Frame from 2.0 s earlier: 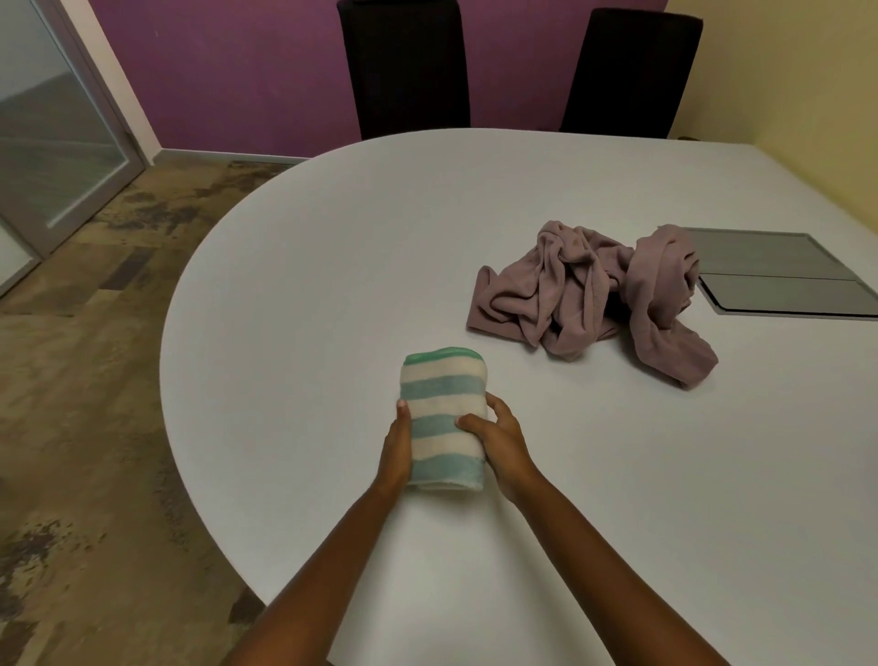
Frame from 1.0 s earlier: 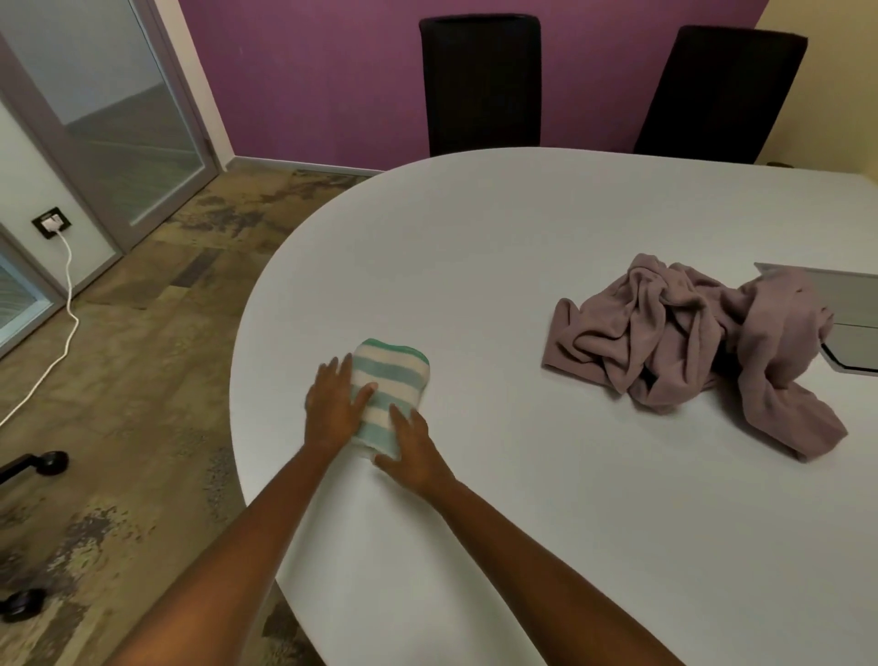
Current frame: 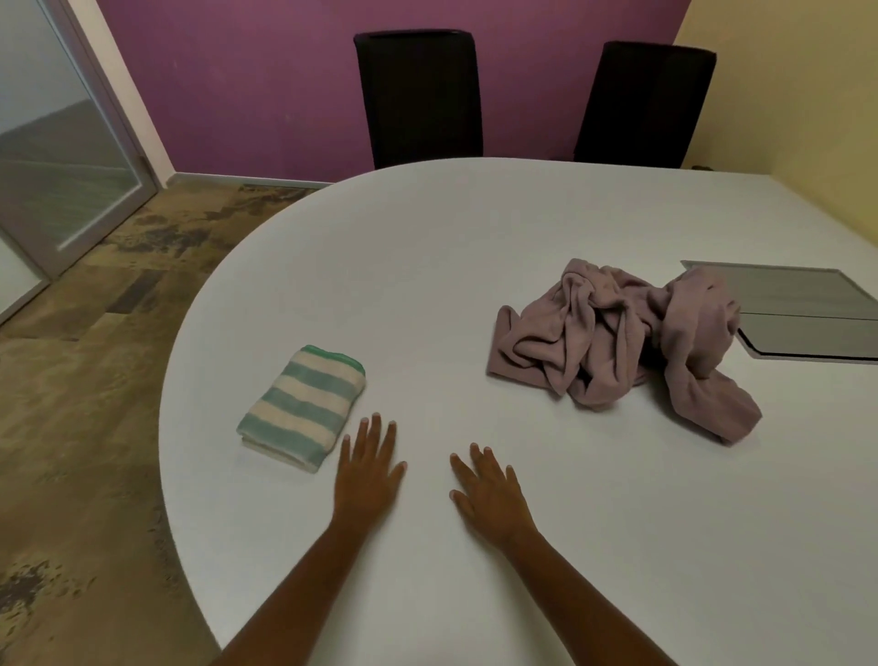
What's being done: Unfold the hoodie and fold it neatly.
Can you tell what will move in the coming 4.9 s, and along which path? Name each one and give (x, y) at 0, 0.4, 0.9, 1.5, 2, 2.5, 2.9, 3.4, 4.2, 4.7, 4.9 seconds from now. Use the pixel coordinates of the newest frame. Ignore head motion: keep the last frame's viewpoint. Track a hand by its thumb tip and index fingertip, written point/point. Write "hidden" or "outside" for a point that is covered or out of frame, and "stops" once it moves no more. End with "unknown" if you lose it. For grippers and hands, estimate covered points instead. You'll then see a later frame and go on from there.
mauve sweatshirt: (620, 338) (620, 338) (622, 334) (618, 342) (665, 370) (753, 474) (672, 471) (657, 476) (661, 487) (677, 501) (665, 496)
left hand: (402, 456)/(387, 449) (487, 460)/(470, 466) (625, 387)/(607, 344) (599, 404)/(593, 388) (610, 354)/(617, 357) (595, 294)/(641, 304) (590, 420)/(543, 384) (578, 503)/(524, 513) (464, 495)/(453, 477) (596, 633)/(508, 551) outside/(503, 589)
right hand: (454, 486)/(455, 457) (565, 469)/(560, 466) (667, 381)/(675, 344) (674, 438)/(667, 413) (830, 395)/(794, 385) outside (803, 411)/(806, 392) (728, 516)/(753, 474) outside (828, 664)/(815, 603) outside/(823, 637)

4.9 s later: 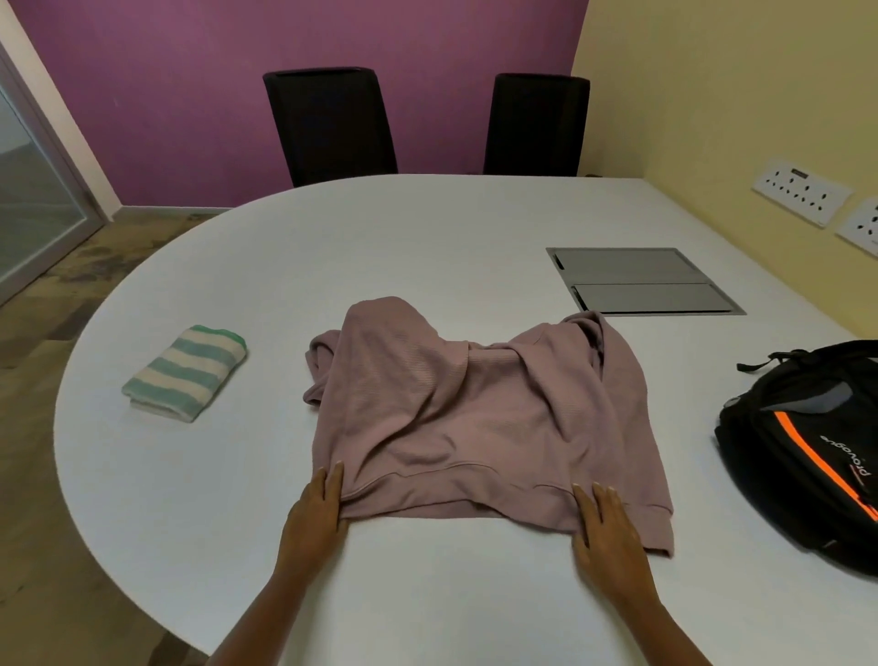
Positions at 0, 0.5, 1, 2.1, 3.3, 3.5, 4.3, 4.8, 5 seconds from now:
mauve sweatshirt: (483, 419) (481, 420) (487, 444) (476, 443) (479, 444) (478, 443) (489, 444) (467, 351) (463, 342)
left hand: (343, 566)/(337, 494) (303, 497)/(312, 479) (344, 517)/(317, 548) (365, 345)/(341, 341) (314, 367)/(317, 384) (365, 341)/(362, 345) (426, 341)/(420, 347) (377, 192)/(377, 202) (377, 191)/(359, 178)
right hand: (576, 545)/(579, 503) (625, 511)/(626, 513) (634, 548)/(637, 560) (584, 393)/(582, 387) (626, 402)/(633, 413) (599, 347)/(593, 354) (580, 352)/(573, 358) (593, 238)/(597, 250) (579, 230)/(573, 231)

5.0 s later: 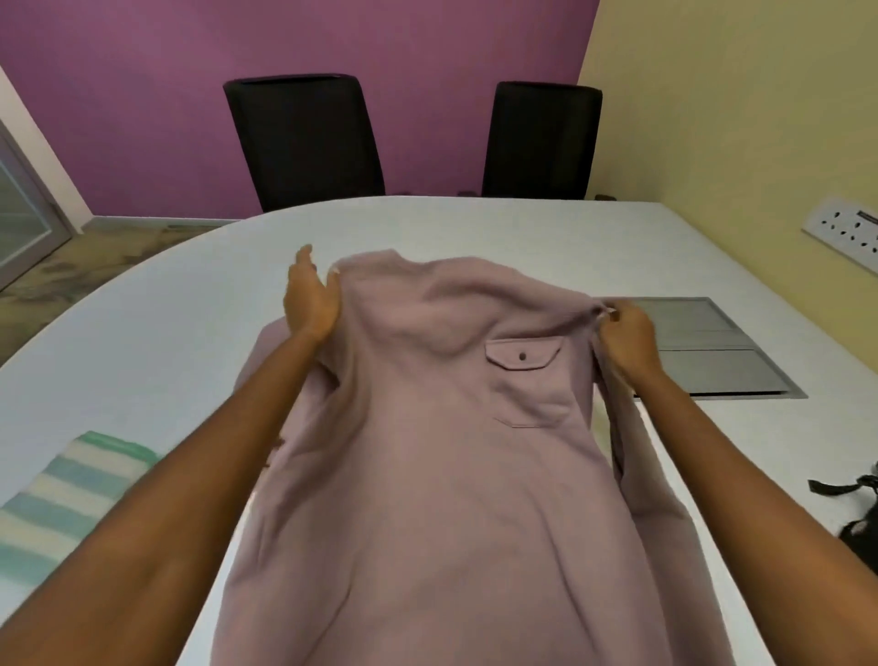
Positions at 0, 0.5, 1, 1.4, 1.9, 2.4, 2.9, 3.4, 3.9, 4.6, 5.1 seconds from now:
mauve sweatshirt: (446, 481) (455, 498) (456, 531) (454, 547) (421, 585) (417, 577) (425, 600) (454, 600) (447, 593) (441, 618) (440, 621)
left hand: (329, 264)/(305, 244) (403, 529)/(378, 516) (339, 573)/(325, 533) outside/(362, 580) (449, 623)/(455, 648) (444, 665)/(459, 661) (501, 665)/(508, 651) outside outside outside outside
right hand: (610, 318)/(600, 315) (524, 511)/(533, 486) (577, 601)/(586, 604) outside/(637, 630) outside/(482, 640) outside outside outside outside outside outside

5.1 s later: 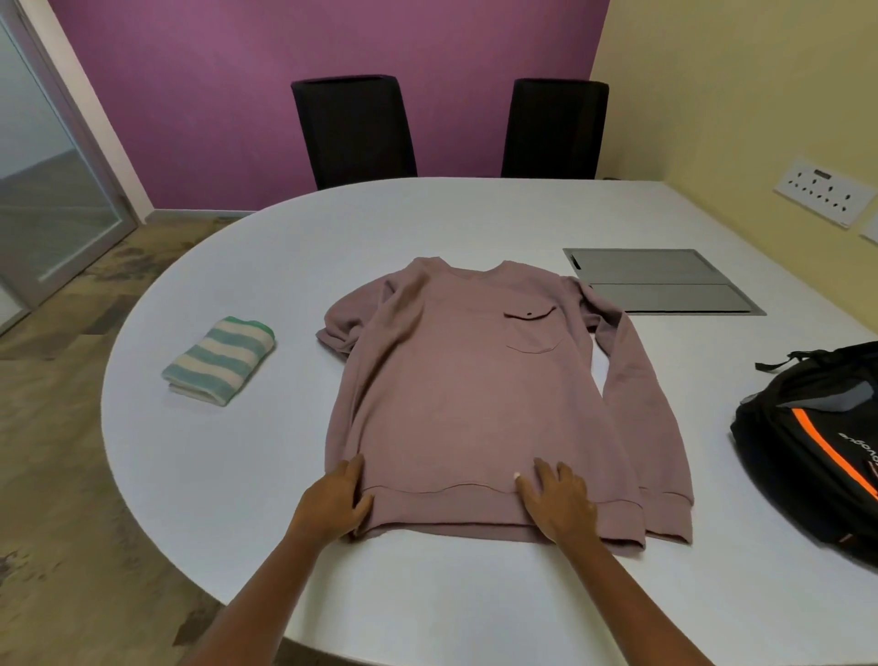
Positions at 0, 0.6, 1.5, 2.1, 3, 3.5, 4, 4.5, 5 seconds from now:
mauve sweatshirt: (480, 395) (501, 379) (507, 356) (496, 345) (482, 350) (489, 364) (470, 351) (454, 329) (456, 326)
left hand: (374, 490)/(360, 447) (420, 427)/(414, 423) (448, 402)/(430, 375) (424, 362)/(407, 338) (492, 381)/(452, 402) (450, 366)/(429, 351) (426, 369)/(397, 344) (430, 350)/(395, 331) (412, 345)/(404, 355)
right hand: (518, 475)/(535, 460) (568, 464)/(581, 432) (506, 404)/(520, 380) (491, 397)/(511, 374) (534, 383)/(540, 357) (536, 391)/(552, 372) (477, 385)/(500, 354) (489, 351)/(497, 326) (480, 374)/(477, 377)

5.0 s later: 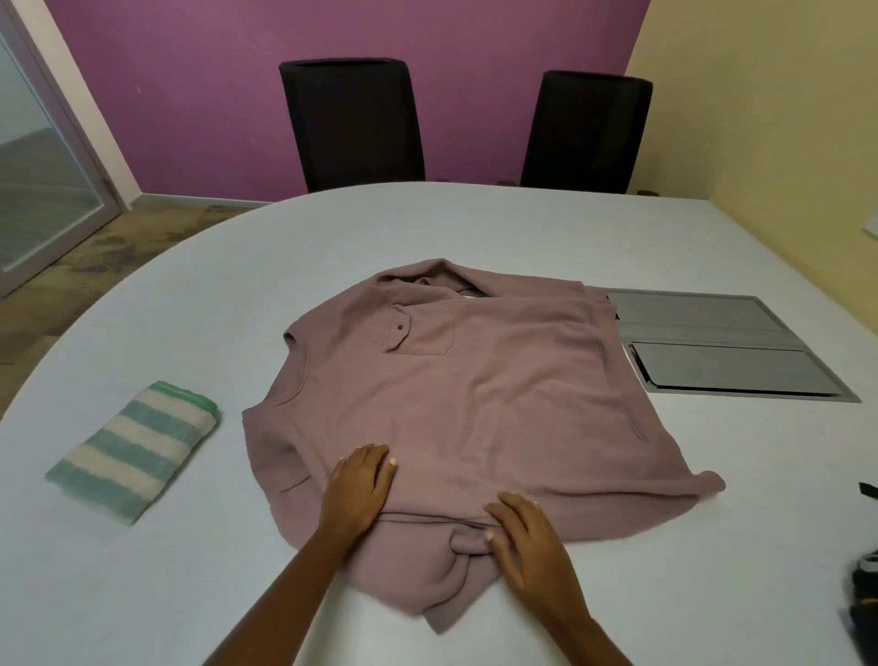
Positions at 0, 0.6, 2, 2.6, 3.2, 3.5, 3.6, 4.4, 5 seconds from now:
mauve sweatshirt: (460, 419) (449, 420) (447, 492) (453, 479) (459, 441) (465, 420) (466, 417) (463, 421) (446, 452)
left hand: (397, 455)/(388, 451) (353, 558)/(315, 567) (131, 613)/(186, 599) (171, 605)/(195, 575) (288, 448)/(284, 438) (351, 510)/(337, 466) (369, 518)/(344, 476) (372, 530)/(387, 498) (270, 614)/(278, 560)
right hand: (492, 519)/(485, 508) (495, 566)/(489, 548) outside (414, 619)/(411, 634) (544, 376)/(544, 386) (518, 473)/(527, 452) (484, 505)/(492, 474) (448, 573)/(447, 508) (655, 394)/(645, 382)

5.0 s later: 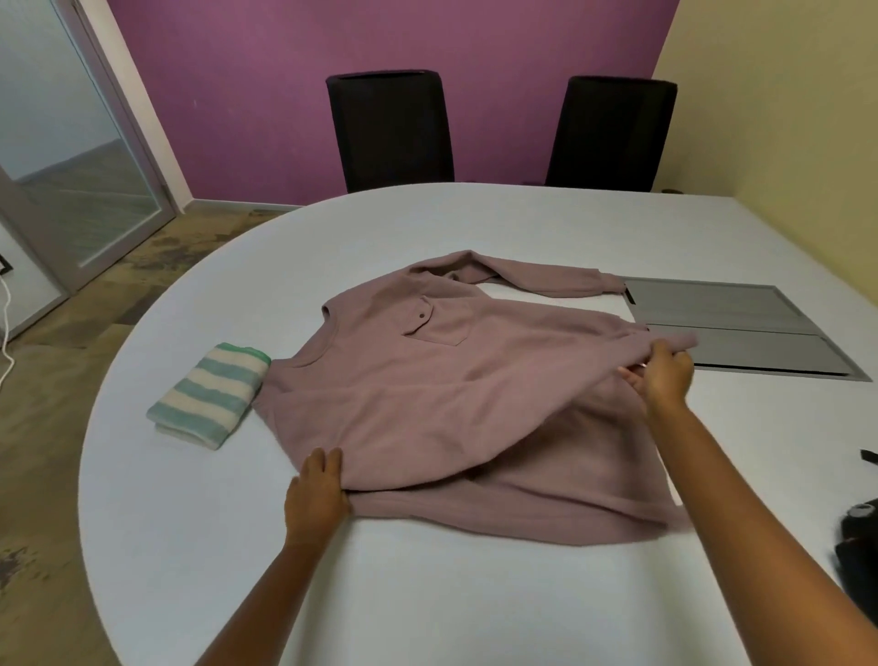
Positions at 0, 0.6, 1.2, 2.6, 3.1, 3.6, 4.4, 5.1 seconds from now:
mauve sweatshirt: (473, 401) (463, 410) (462, 421) (464, 421) (465, 420) (466, 423) (461, 429) (458, 428)
left hand: (327, 522)/(332, 483) (311, 517)/(317, 490) (300, 489)/(307, 476) (591, 611)/(564, 583) (547, 605)/(551, 580) (566, 591)/(558, 584) (401, 529)/(412, 500) (268, 564)/(298, 505)
right hand: (655, 348)/(648, 340) (659, 512)/(660, 521) (699, 569)/(695, 590) (653, 466)/(661, 482) (645, 414)/(659, 430) (687, 473)/(657, 504) (664, 506)/(675, 511) (658, 537)/(662, 533)

